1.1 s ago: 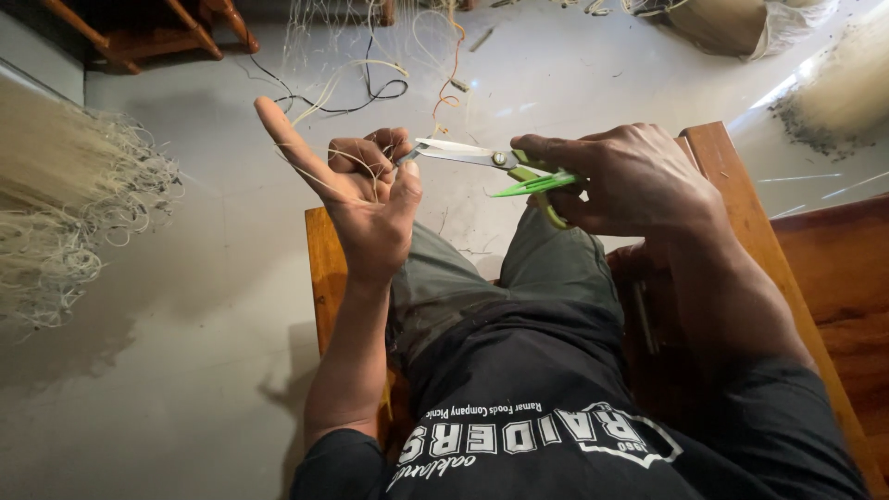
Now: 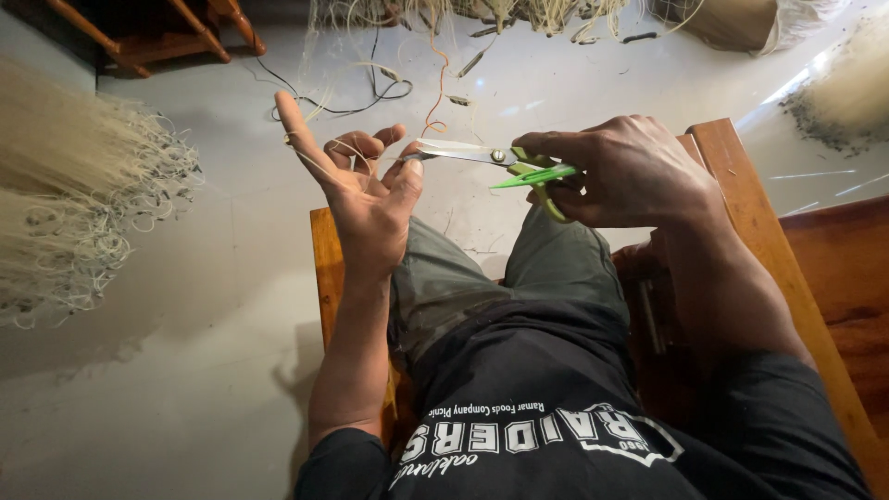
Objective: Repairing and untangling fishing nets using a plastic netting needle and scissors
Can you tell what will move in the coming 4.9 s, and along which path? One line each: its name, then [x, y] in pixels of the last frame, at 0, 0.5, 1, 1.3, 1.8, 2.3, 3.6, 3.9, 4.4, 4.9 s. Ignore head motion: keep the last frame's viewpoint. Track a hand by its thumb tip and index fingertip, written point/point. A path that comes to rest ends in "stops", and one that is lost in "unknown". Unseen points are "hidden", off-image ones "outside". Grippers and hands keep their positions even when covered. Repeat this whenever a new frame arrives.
green-handled scissors: [506, 158] [508, 155] [551, 114] [613, 78] [707, 79] [615, 109] [534, 156] [488, 68] [604, 86] [553, 107]
green plastic netting needle: [539, 176] [545, 174] [571, 128] [610, 104] [679, 106] [627, 138] [530, 187] [500, 87] [591, 109] [534, 138]
fishing net line with sinkers: [356, 156] [363, 155] [395, 163] [387, 165] [377, 132] [379, 134] [388, 184] [391, 202] [380, 148] [377, 178]
left hand: [407, 161]/[284, 101] [411, 167]/[281, 100] [445, 177]/[311, 95] [419, 158]/[330, 90] [343, 144]/[355, 141] [399, 155]/[391, 144] [363, 168]/[371, 169] [338, 160]/[361, 190] [328, 138]/[344, 139] [349, 163]/[356, 169]
right hand: [555, 189]/[518, 145] [556, 181]/[522, 144] [547, 129]/[532, 127] [517, 113]/[557, 91] [617, 84]/[647, 74] [568, 159]/[567, 118] [503, 215]/[493, 172] [460, 96]/[457, 80] [521, 95]/[557, 88] [461, 139]/[499, 117]

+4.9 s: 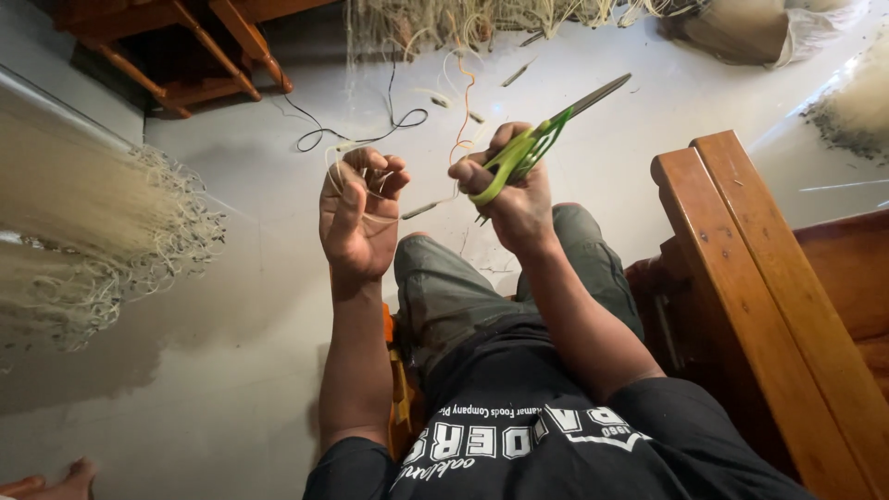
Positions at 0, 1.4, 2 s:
green-handled scissors: [545, 131] [557, 133] [463, 231]
green plastic netting needle: [528, 160] [548, 163] [506, 234]
fishing net line with sinkers: [382, 201] [342, 180] [349, 183]
left hand: [355, 189]/[363, 194] [407, 190]/[363, 192] [392, 163]/[367, 196]
right hand: [460, 164]/[495, 142] [497, 158]/[527, 135] [469, 269]/[439, 235]

